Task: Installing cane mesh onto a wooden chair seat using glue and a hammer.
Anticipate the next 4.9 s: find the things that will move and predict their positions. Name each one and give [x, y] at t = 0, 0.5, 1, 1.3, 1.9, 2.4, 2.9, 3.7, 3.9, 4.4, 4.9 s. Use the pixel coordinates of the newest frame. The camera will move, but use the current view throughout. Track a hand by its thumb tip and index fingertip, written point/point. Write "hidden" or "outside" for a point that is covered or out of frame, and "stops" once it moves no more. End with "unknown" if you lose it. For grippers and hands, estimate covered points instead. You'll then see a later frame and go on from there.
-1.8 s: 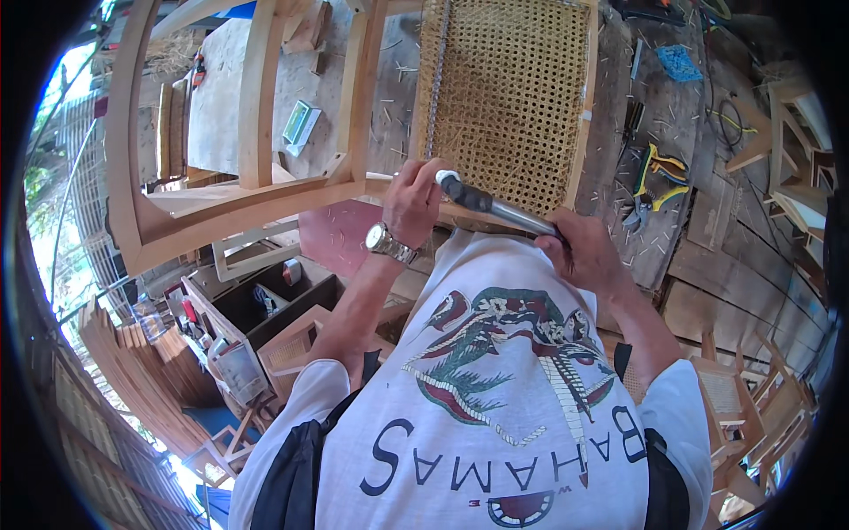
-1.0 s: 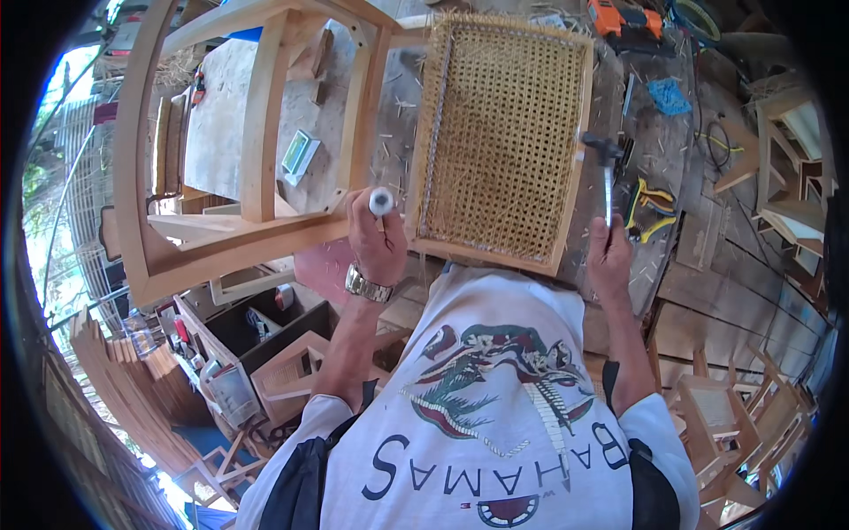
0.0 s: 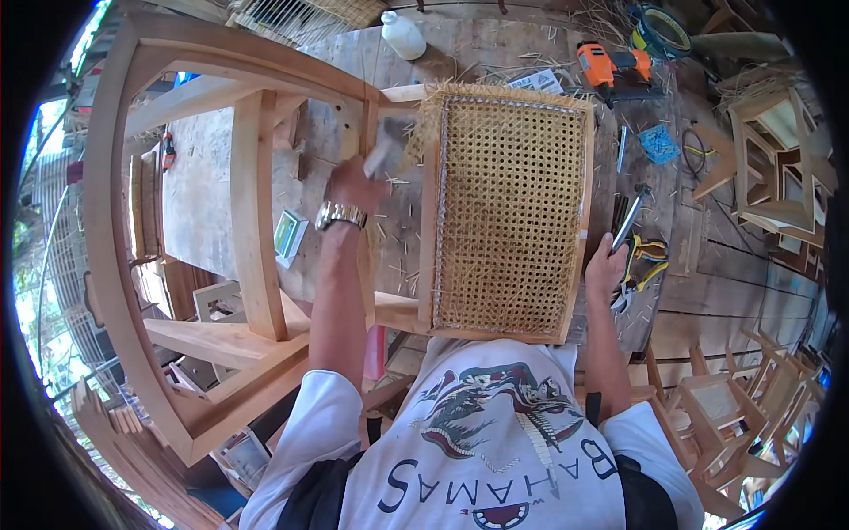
white-handled chisel: [378, 156] [394, 104] [402, 98] [392, 99] [414, 96] [425, 90] [424, 82] [425, 84] [422, 82] [304, 204] outside
yellow and green pruning shears: [631, 284] [631, 284] [631, 284] [631, 284] [614, 352] [558, 355] [511, 188] [471, 124] [470, 128] [592, 277] [640, 376]
strip of excess cane mesh: [373, 232] hidden hidden hidden [399, 176] [407, 165] [408, 166] [409, 167] [408, 168] [369, 206] [557, 48]
left hand: [386, 180]/[363, 160] [409, 110]/[393, 112] [421, 110]/[399, 111] [410, 111]/[400, 111] [436, 111]/[416, 118] [449, 116]/[425, 99] [438, 97]/[435, 97] [439, 99]/[435, 106] [435, 96]/[433, 104] [339, 191]/[338, 191] outside
right hand: [609, 234]/[610, 249] [606, 252]/[606, 255] [659, 274]/[662, 243] [648, 298]/[646, 278] [630, 357]/[623, 368] [553, 385]/[549, 354] [520, 207]/[496, 197] [468, 130]/[452, 133] [465, 133]/[452, 138] [608, 291]/[569, 279] [641, 363]/[619, 338]

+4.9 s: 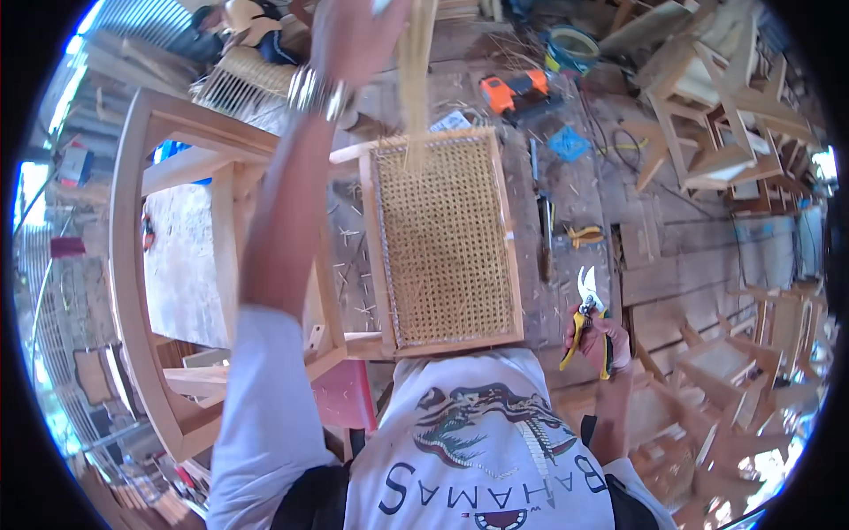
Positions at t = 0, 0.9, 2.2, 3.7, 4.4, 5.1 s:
white-handled chisel: [381, 5] [381, 297] [405, 436] [249, 441] [266, 435] [397, 297]
yellow and green pruning shears: [589, 318] [593, 271] [564, 292] stops
blue cloth: [568, 143] [568, 143] [399, 159] [384, 247] [420, 209] [537, 266]
left hand: outside [385, 301]/[380, 288] [416, 436]/[415, 433] [249, 421]/[216, 408] [266, 415]/[251, 411] [397, 301]/[388, 295]
right hand: [600, 321]/[573, 309] [580, 274]/[607, 265] [419, 160]/[413, 147] [402, 258]/[390, 238] [421, 233]/[415, 218] [537, 275]/[536, 264]

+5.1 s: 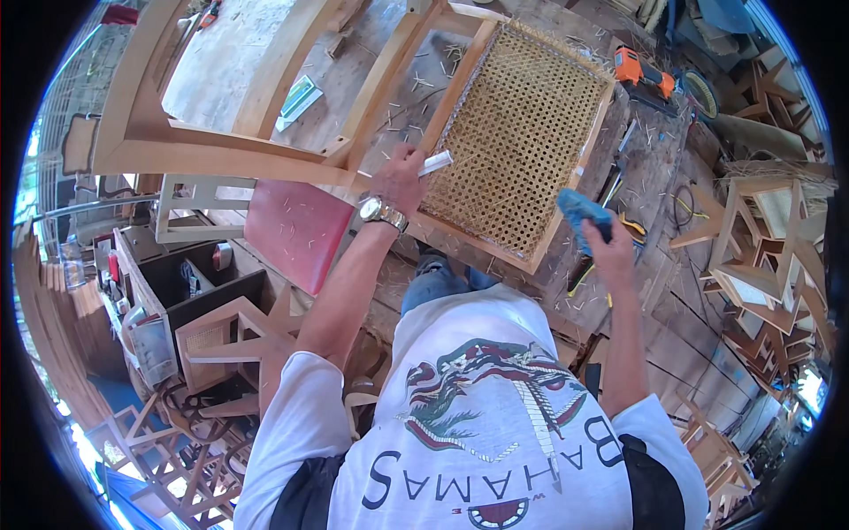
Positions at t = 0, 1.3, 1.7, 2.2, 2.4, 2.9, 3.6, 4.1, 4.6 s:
white-handled chisel: [431, 164] [389, 400] [375, 366] [376, 332] [361, 314] [332, 288] [324, 264] [313, 296] [334, 261]
blue cloth: [584, 216] outside [441, 102] [412, 200] [494, 261] [481, 122] [421, 171] [412, 218] [577, 289]
left hand: [429, 168]/[424, 157] [389, 367]/[386, 374] [388, 364]/[388, 370] [385, 337]/[382, 338] [374, 318]/[373, 322] [343, 292]/[340, 295] [336, 270]/[333, 272] [317, 295]/[315, 291] [337, 276]/[338, 273]
right hand: [581, 224]/[583, 215] [491, 8]/outside [451, 119]/[441, 108] [431, 227]/[412, 212] [503, 287]/[496, 279] [512, 156]/[491, 138] [443, 193]/[426, 161] [430, 214]/[406, 203] [564, 307]/[576, 280]

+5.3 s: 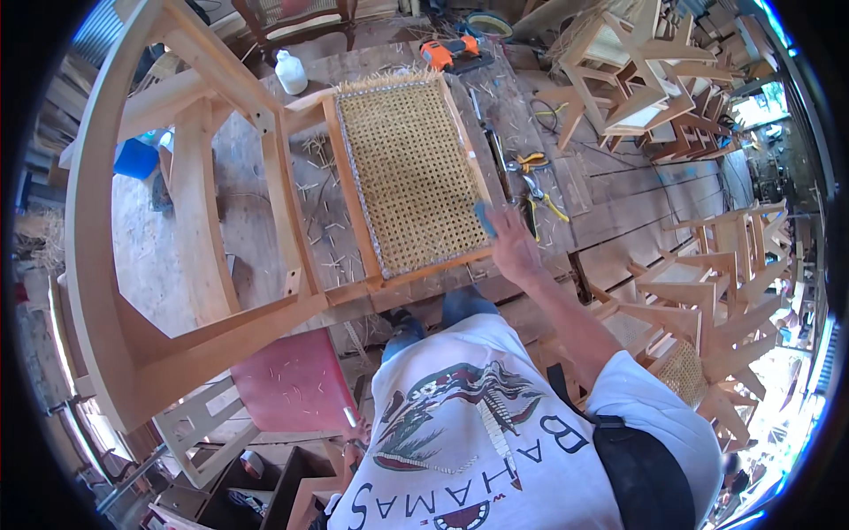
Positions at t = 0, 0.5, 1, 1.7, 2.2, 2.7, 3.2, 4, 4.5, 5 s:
metal-shafted hammer: [496, 152] [496, 152] [496, 152] [496, 152] [506, 150] [589, 201] hidden hidden hidden hidden
white-handled chisel: [352, 419] [383, 419] [409, 406] [389, 382] [336, 384] [369, 356] [388, 353] [414, 340] [375, 353] [381, 345]
blue cloth: [486, 219] [462, 90] [505, 200] [513, 122] stops
left hand: [366, 409]/[364, 408] [397, 412]/[393, 416] [426, 405]/[423, 416] [396, 383]/[394, 379] [349, 380]/[343, 382] [379, 359]/[376, 370] [403, 352]/[396, 365] [427, 346]/[421, 358] [387, 362]/[374, 367] [391, 351]/[380, 356]
right hand: [497, 239]/[484, 217] [479, 103]/[464, 87] [512, 201]/[497, 192] [543, 181]/[552, 172] [493, 169]/[502, 162] [561, 212]/[559, 220] [571, 301]/[577, 307] [596, 310]/[600, 320] [554, 353]/[559, 360] [560, 349]/[563, 359]

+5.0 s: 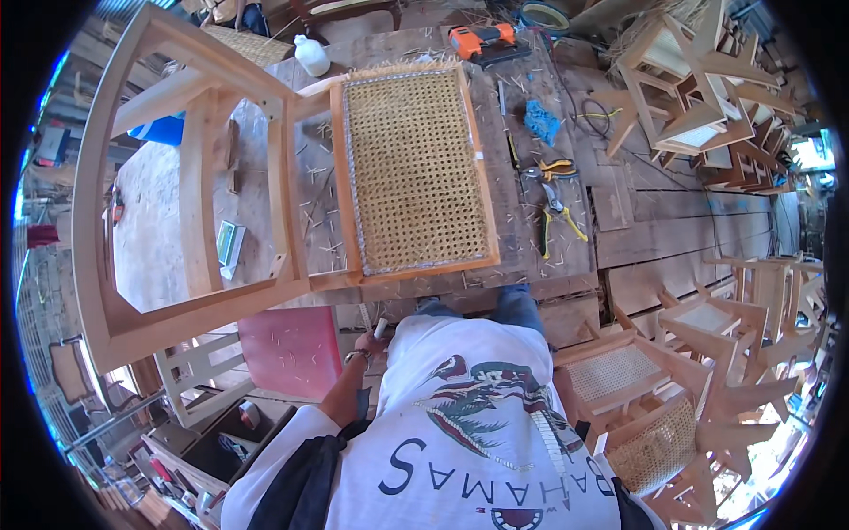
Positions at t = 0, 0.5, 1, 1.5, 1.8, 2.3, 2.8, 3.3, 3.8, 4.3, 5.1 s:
metal-shafted hammer: hidden hidden hidden hidden hidden [673, 248] [669, 206] [630, 116] [542, 28] outside outside
white-handled chisel: [379, 329] [417, 331] [452, 318] [464, 339] [476, 337] [541, 316] [563, 314] [598, 299] [608, 255] [589, 215] [540, 162]
left hand: [387, 337]/[378, 339] [430, 336]/[419, 350] [470, 316]/[455, 334] [477, 338]/[475, 350] [488, 337]/[487, 349] [551, 312]/[541, 327] [570, 311]/[560, 319] [602, 288]/[602, 302] [611, 248]/[620, 252] [587, 204]/[591, 202] [540, 144]/[539, 153]
right hand: [558, 373]/[559, 384] [587, 331]/[588, 342] [634, 333]/[634, 345] [636, 313]/[640, 320] [641, 293]/[641, 301] [671, 256]/[675, 264] [668, 213]/[672, 224] [632, 130]/[642, 134] [550, 40]/[556, 44] outside outside

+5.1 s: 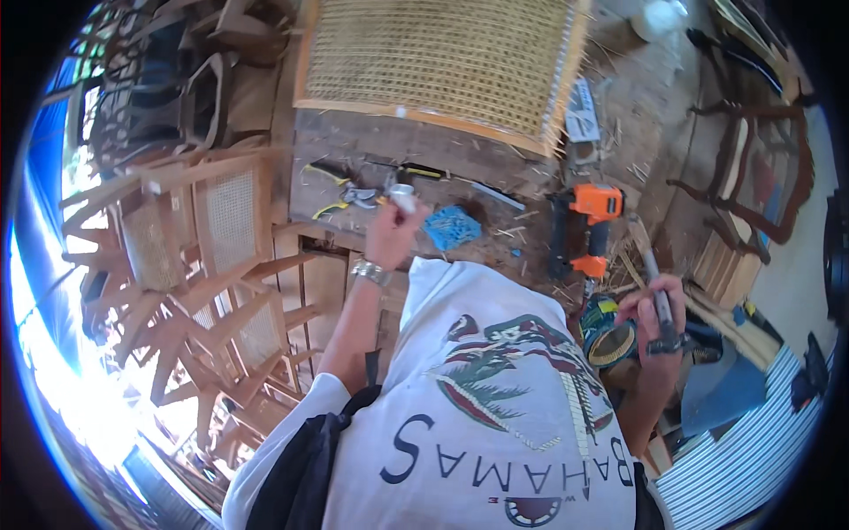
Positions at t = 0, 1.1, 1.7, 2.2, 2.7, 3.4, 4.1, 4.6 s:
metal-shafted hammer: [657, 291] [650, 212] [657, 181] [642, 171] [609, 151] [598, 125] [608, 145] [616, 145]
white-handled chisel: [402, 200] [459, 200] [459, 200] [459, 200] [459, 200] [459, 200] hidden hidden
black and yellow screwdriver: [426, 172] [426, 172] [430, 185] [361, 101] [460, 95] [473, 107] [495, 118] [478, 102]
left hand: [424, 211]/[419, 208] [416, 203]/[418, 175] [425, 199]/[430, 181] [363, 99]/[357, 90] [474, 102]/[457, 83] [483, 118]/[468, 96] [508, 126]/[495, 105] [495, 113]/[480, 92]
right hand: [648, 298]/[651, 282] [648, 253]/[651, 220] [649, 242]/[668, 192] [643, 200]/[647, 164] [630, 205]/[628, 171] [620, 175]/[620, 140] [624, 196]/[624, 160] [636, 200]/[637, 164]

